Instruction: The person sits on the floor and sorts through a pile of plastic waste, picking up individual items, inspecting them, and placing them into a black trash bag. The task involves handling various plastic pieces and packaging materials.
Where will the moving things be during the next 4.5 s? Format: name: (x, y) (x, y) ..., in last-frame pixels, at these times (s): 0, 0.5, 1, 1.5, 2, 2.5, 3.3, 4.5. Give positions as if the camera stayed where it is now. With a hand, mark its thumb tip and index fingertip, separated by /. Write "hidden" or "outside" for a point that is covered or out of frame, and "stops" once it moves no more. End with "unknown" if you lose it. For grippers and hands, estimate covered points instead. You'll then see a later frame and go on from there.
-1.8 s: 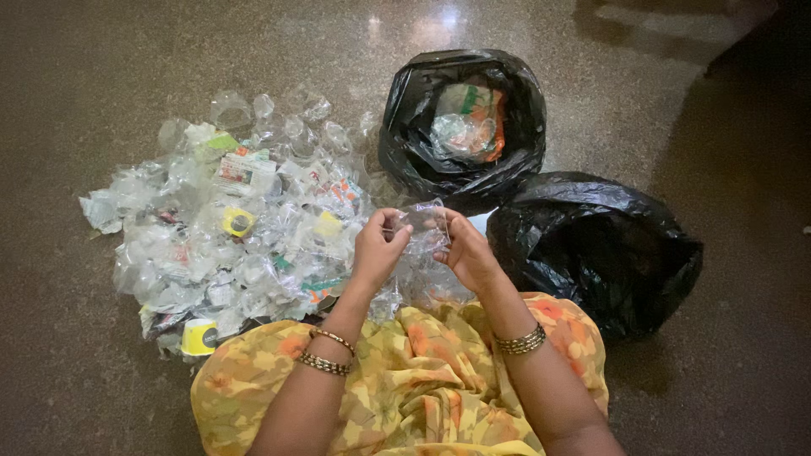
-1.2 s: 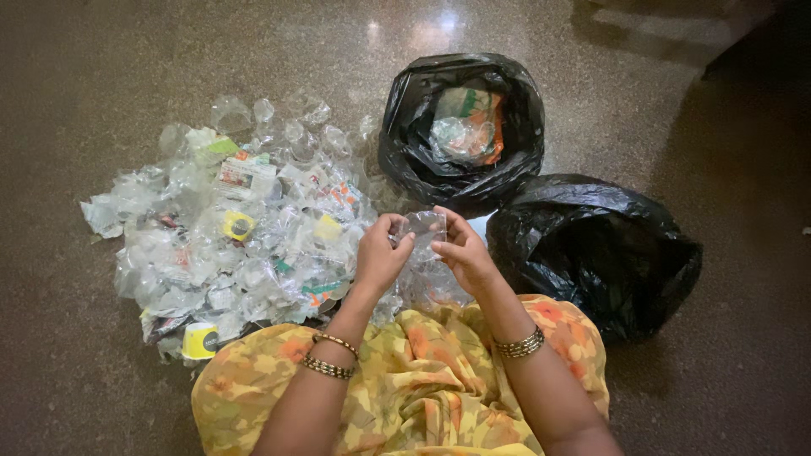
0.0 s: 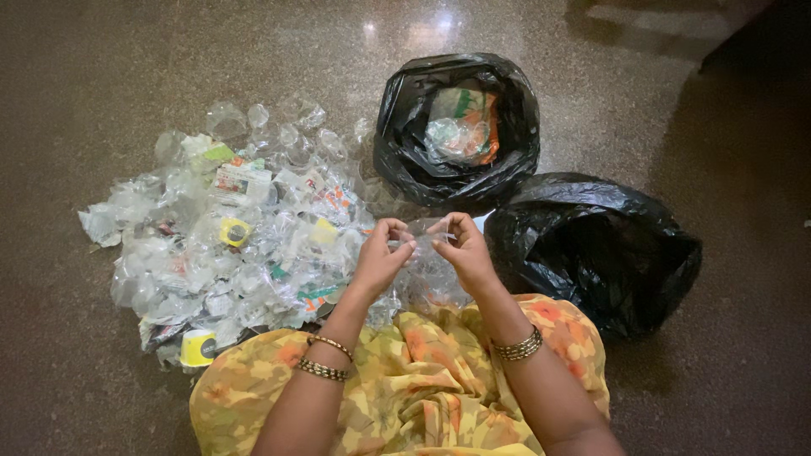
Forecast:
clear plastic cup: (423, 236) (426, 238) (414, 242) (409, 234) (414, 233) (418, 230) (424, 230) (407, 230)
left hand: (412, 243)/(403, 228) (398, 225)/(411, 224) (403, 242)/(395, 216) (405, 240)/(392, 214) (409, 240)/(399, 216) (420, 246)/(401, 215) (421, 244)/(408, 228) (406, 236)/(393, 209)
right hand: (434, 244)/(443, 225) (436, 242)/(448, 239) (427, 257)/(420, 219) (441, 257)/(435, 209) (427, 250)/(429, 213) (432, 244)/(435, 212) (435, 241)/(441, 219) (431, 261)/(417, 243)

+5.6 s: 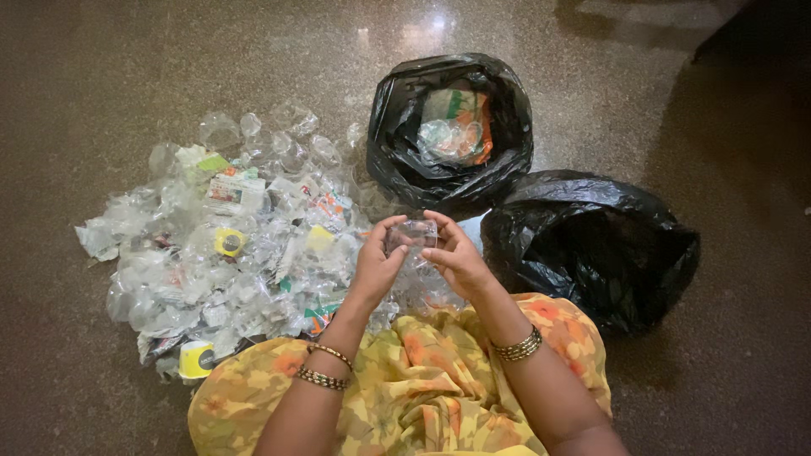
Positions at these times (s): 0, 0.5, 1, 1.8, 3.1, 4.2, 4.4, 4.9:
clear plastic cup: (412, 236) (410, 237) (411, 239) (463, 103) (491, 113) stops
clear wrapper with orange print: hidden hidden hidden hidden (424, 290) (451, 209) (474, 201) (478, 201)
left hand: (406, 247)/(404, 219) (408, 250)/(402, 229) (400, 248)/(404, 230) (403, 236)/(389, 209) (395, 244)/(389, 220) (429, 266)/(431, 242) (435, 279)/(439, 276) (416, 248)/(409, 235)
right hand: (425, 251)/(425, 214) (422, 254)/(425, 217) (425, 249)/(421, 219) (461, 119)/(478, 79) (448, 286)/(428, 273) (492, 231)/(487, 223) (497, 224)/(507, 198) (498, 214)/(502, 199)

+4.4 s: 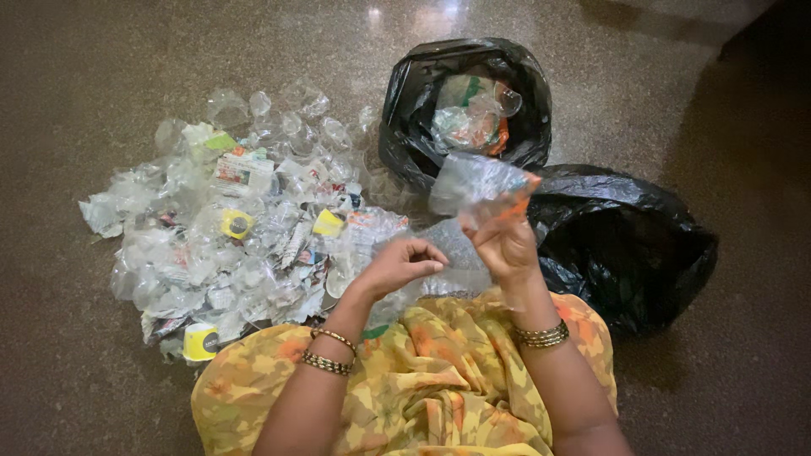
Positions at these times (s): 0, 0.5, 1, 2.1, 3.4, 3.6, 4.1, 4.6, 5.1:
clear wrapper with orange print: (483, 190) (487, 190) (422, 227) (431, 232) (412, 237) (422, 242) (430, 221) (428, 232) (423, 225)
left hand: (441, 267)/(444, 265) (423, 236)/(416, 222) (393, 218)/(394, 217) (413, 238)/(408, 226) (398, 230)/(389, 198) (406, 233)/(399, 204) (429, 240)/(403, 210) (408, 224)/(414, 234) (405, 221)/(418, 227)
right hand: (505, 214)/(517, 188) (506, 205)/(511, 189) (449, 232)/(442, 223) (448, 234)/(453, 230) (456, 246)/(435, 229) (449, 236)/(444, 208) (442, 234)/(439, 232) (453, 224)/(444, 218) (440, 232)/(441, 205)

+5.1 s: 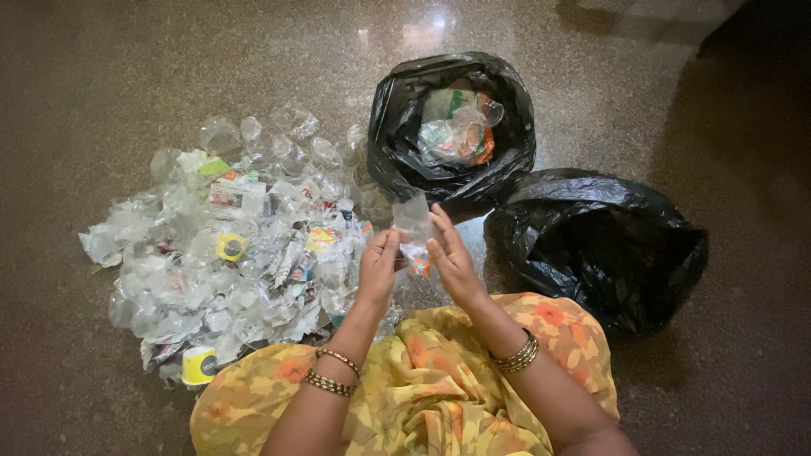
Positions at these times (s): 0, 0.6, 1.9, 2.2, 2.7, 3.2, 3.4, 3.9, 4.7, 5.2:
clear wrapper with orange print: (413, 236) (432, 241) (435, 245) (413, 244) (407, 242) (403, 230) (397, 228) (408, 228) (415, 223) (421, 220)
left hand: (395, 232)/(408, 237) (408, 241)/(410, 232) (413, 257)/(416, 254) (383, 236)/(389, 233) (403, 240)/(366, 215) (409, 245)/(412, 242) (395, 241)/(399, 237) (406, 241)/(400, 241) (410, 243)/(404, 239) (416, 250)/(410, 238)
right hand: (429, 241)/(430, 214) (436, 242)/(420, 241) (443, 234)/(450, 225) (425, 251)/(426, 220) (430, 240)/(424, 228) (427, 246)/(434, 243) (420, 250)/(423, 239) (420, 254)/(409, 236) (420, 247)/(428, 252) (433, 241)/(416, 232)

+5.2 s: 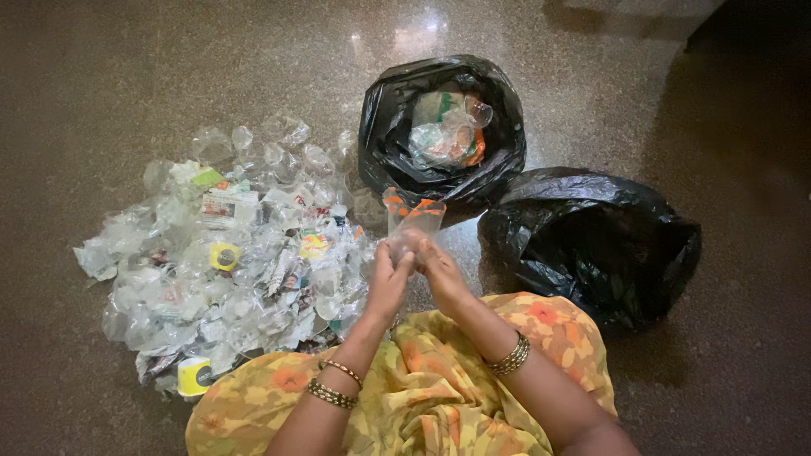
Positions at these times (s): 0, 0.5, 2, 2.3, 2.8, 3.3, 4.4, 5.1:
clear wrapper with orange print: (413, 223) (434, 237) (414, 235) (421, 241) (468, 186) (453, 146) stops
crumpled clear plastic cup: hidden hidden hidden hidden hidden hidden (385, 217) (436, 242)
left hand: (410, 253)/(403, 241) (416, 271)/(423, 273) (391, 241)/(389, 253) (405, 249)/(396, 260) (392, 239)/(388, 234) (386, 235)/(385, 232) (373, 230)/(377, 229) (369, 232)/(374, 231)
right hand: (426, 244)/(409, 235) (422, 258)/(408, 232) (417, 253)/(411, 230) (416, 250)/(414, 234) (469, 188)/(466, 178) (453, 196)/(445, 183) (406, 231)/(385, 216) (449, 252)/(452, 217)

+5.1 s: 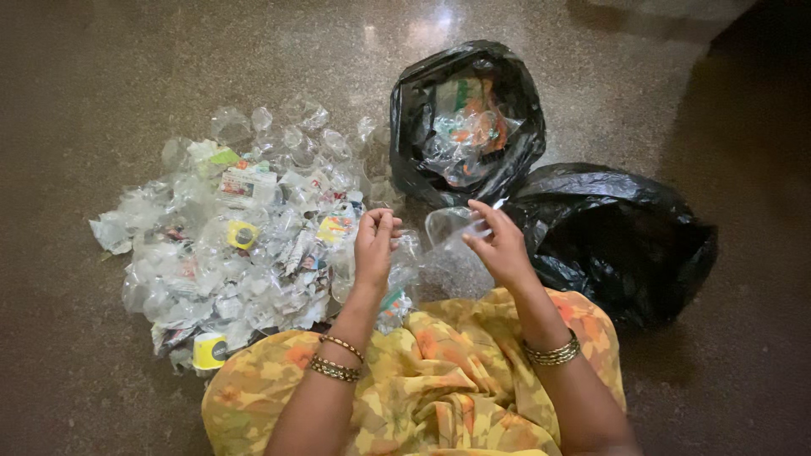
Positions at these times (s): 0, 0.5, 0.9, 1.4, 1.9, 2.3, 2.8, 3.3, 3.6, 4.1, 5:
crumpled clear plastic cup: (454, 228) (422, 236) (428, 238) (417, 235) (437, 243) (440, 238) (437, 248) (422, 232) (424, 244) (428, 244) (410, 235)
left hand: (387, 215)/(391, 215) (425, 242)/(415, 228) (413, 238)/(407, 234) (401, 234)/(389, 228) (448, 261)/(438, 254) (438, 241)/(413, 233) (413, 232)/(419, 231) (396, 225)/(398, 218) (402, 227)/(405, 220) (415, 233)/(409, 217) (397, 224)/(392, 211)
right hand: (466, 238)/(471, 204) (439, 249)/(435, 221) (444, 242)/(443, 217) (424, 264)/(435, 217) (442, 241)/(448, 233) (452, 232)/(452, 226) (431, 244)/(445, 218) (438, 256)/(417, 233) (426, 273)/(409, 250) (422, 280)/(422, 230) (425, 267)/(421, 244)

